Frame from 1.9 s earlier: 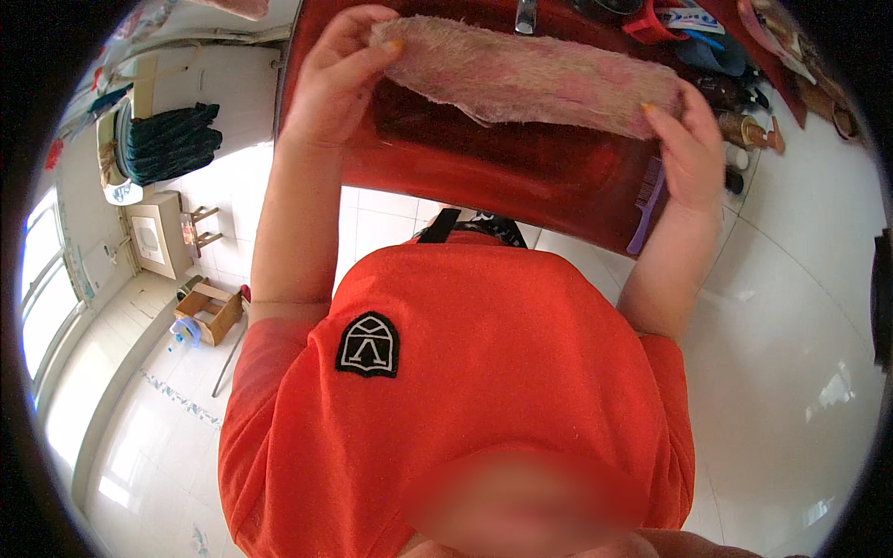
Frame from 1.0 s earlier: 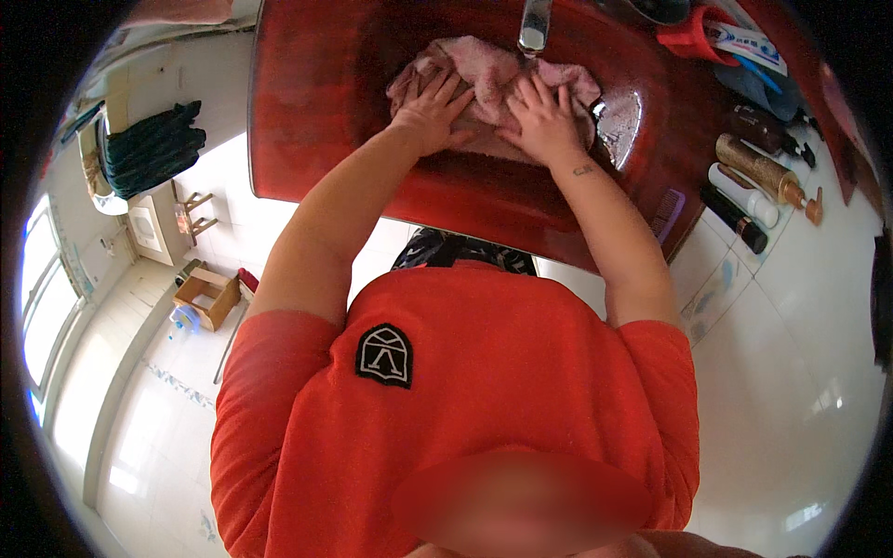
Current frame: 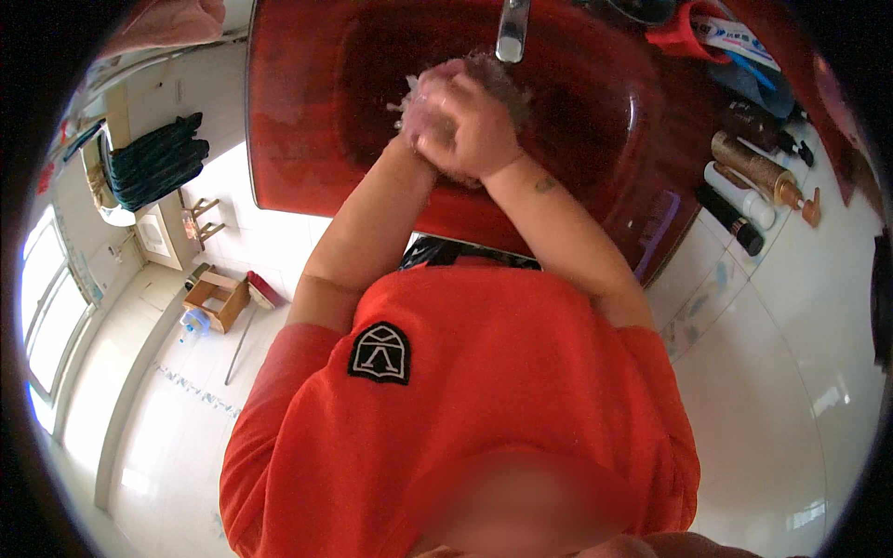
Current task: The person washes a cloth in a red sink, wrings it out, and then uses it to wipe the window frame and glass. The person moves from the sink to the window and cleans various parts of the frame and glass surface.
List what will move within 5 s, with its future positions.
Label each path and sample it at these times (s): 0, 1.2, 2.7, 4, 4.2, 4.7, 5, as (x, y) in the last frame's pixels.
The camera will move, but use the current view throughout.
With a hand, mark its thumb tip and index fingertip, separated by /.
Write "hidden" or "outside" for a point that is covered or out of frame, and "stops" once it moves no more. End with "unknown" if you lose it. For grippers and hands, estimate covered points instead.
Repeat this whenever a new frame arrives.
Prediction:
pink cloth: (440, 100) (452, 103) (472, 83) (483, 90) (482, 87) (437, 139) (436, 119)
left hand: (474, 102)/(477, 85) (421, 75)/(465, 80) (447, 89)/(426, 70) (463, 125)/(468, 87) (466, 116)/(462, 82) (430, 112)/(450, 86) (430, 120)/(451, 86)
right hand: (424, 132)/(419, 98) (454, 124)/(455, 102) (504, 108)/(498, 79) (504, 136)/(493, 95) (506, 124)/(497, 94) (451, 156)/(422, 135) (506, 108)/(506, 69)

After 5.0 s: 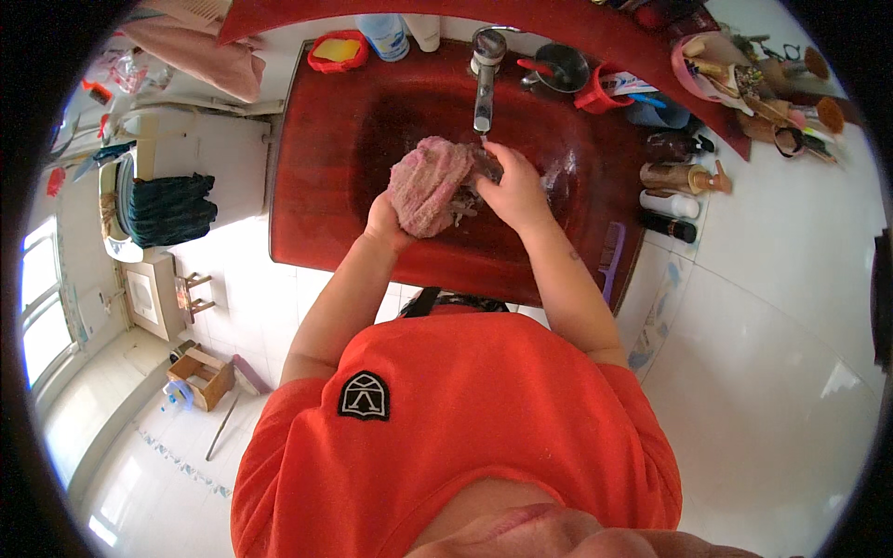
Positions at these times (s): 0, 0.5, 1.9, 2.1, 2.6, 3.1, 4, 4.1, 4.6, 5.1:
pink cloth: (430, 186) (406, 171) (451, 166) (450, 169) (467, 175) (491, 189) (471, 170) (495, 170) (492, 153) (360, 207)
left hand: (425, 187)/(441, 159) (377, 167)/(406, 144) (432, 151)/(447, 127) (436, 155)/(445, 133) (459, 160)/(468, 138) (490, 183)/(488, 162) (489, 175)/(480, 142) (504, 188)/(492, 154) (495, 174)/(483, 153) (334, 215)/(337, 180)
right hand: (483, 169)/(481, 140) (508, 62)/(542, 33) (473, 142)/(472, 130) (475, 139)/(462, 130) (505, 146)/(480, 123) (501, 150)/(473, 154) (510, 148)/(495, 145) (526, 143)/(495, 141) (483, 141)/(467, 144) (382, 199)/(374, 156)

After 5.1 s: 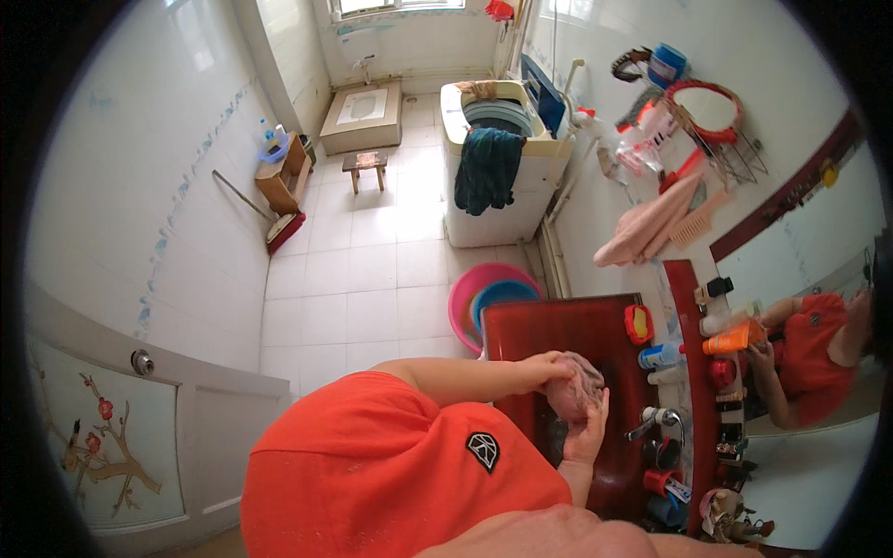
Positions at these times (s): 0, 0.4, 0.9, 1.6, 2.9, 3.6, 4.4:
pink cloth: (575, 388) (449, 277) (363, 198) (376, 115) (415, 50) (384, 10) outside
left hand: (574, 375)/(580, 363) (429, 266)/(457, 256) (346, 187)/(368, 172) (366, 104)/(372, 110) (393, 47)/(396, 48) (361, 15)/(363, 16) outside
right hand: (596, 405)/(605, 386) (466, 293)/(490, 277) (370, 208)/(388, 187) (386, 110)/(388, 110) (424, 41)/(417, 43) (392, 4)/(387, 7) outside

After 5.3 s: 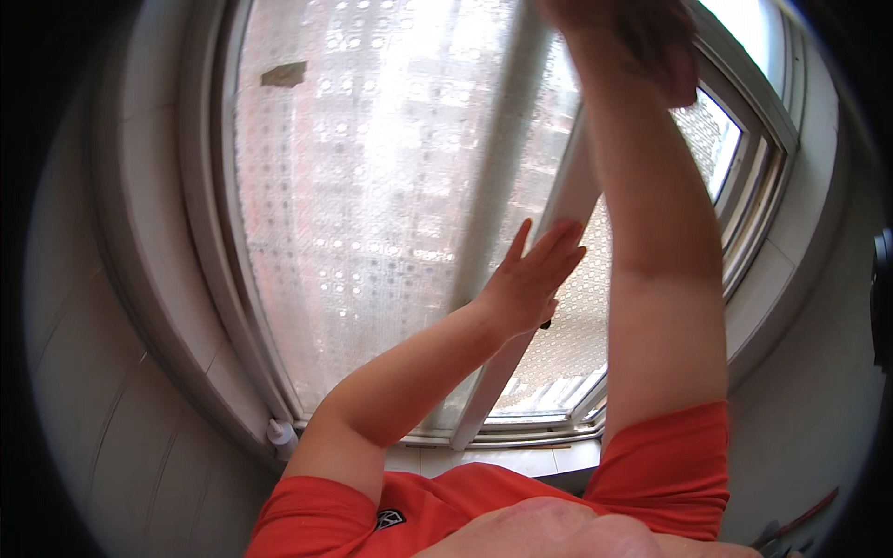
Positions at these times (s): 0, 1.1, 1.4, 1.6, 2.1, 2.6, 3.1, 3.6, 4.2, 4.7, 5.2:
pink cloth: (656, 45) (680, 58) (721, 116) (739, 104) (714, 127) (711, 199) (717, 196) (737, 138) (704, 140) (721, 130) (650, 104)
left hand: (557, 299)/(578, 247) (548, 295)/(575, 251) (539, 296)/(569, 251) (546, 297)/(574, 256) (529, 295)/(559, 249) (533, 291)/(557, 244) (608, 193)/(651, 145) (620, 124)/(637, 68) (616, 120)/(635, 67) (632, 120)/(642, 64) (632, 116)/(631, 61)
right hand: outside outside (738, 77)/(735, 73) (763, 102)/(760, 98) (722, 104)/(713, 98) (726, 170)/(716, 168) (732, 168)/(732, 164) (738, 110)/(724, 113) (715, 100)/(714, 93) (737, 106)/(734, 99) (687, 80)/(687, 74)

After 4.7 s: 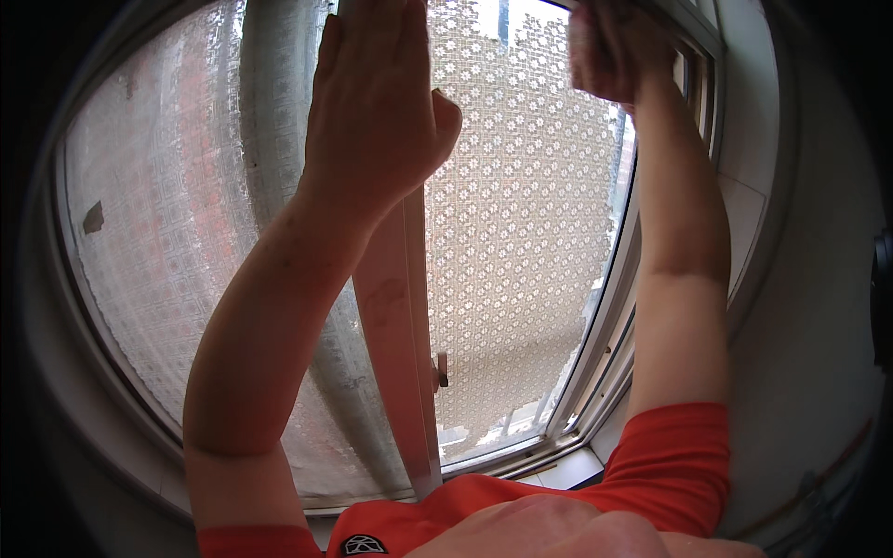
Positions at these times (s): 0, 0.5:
pink cloth: (607, 53) (496, 57)
right hand: (617, 14)/(611, 8) (535, 6)/outside

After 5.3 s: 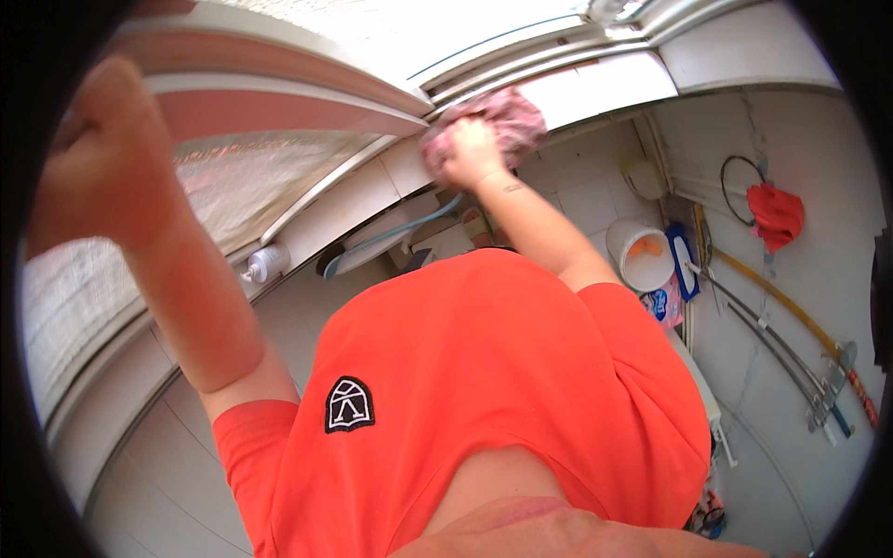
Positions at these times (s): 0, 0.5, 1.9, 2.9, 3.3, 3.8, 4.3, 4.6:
pink cloth: (488, 133) (464, 130) (333, 226) (290, 246) (266, 267) (281, 235) (128, 289) (73, 299)
sliding glass window sash: (209, 188) (209, 188) (95, 256) hidden hidden hidden hidden hidden
right hand: (448, 154)/(455, 136) (472, 123)/(472, 100) (395, 120)/(387, 114) (628, 26)/(627, 23) (663, 24)/(664, 21) (650, 37)/(648, 31) (528, 103)/(521, 97) (464, 133)/(458, 126)

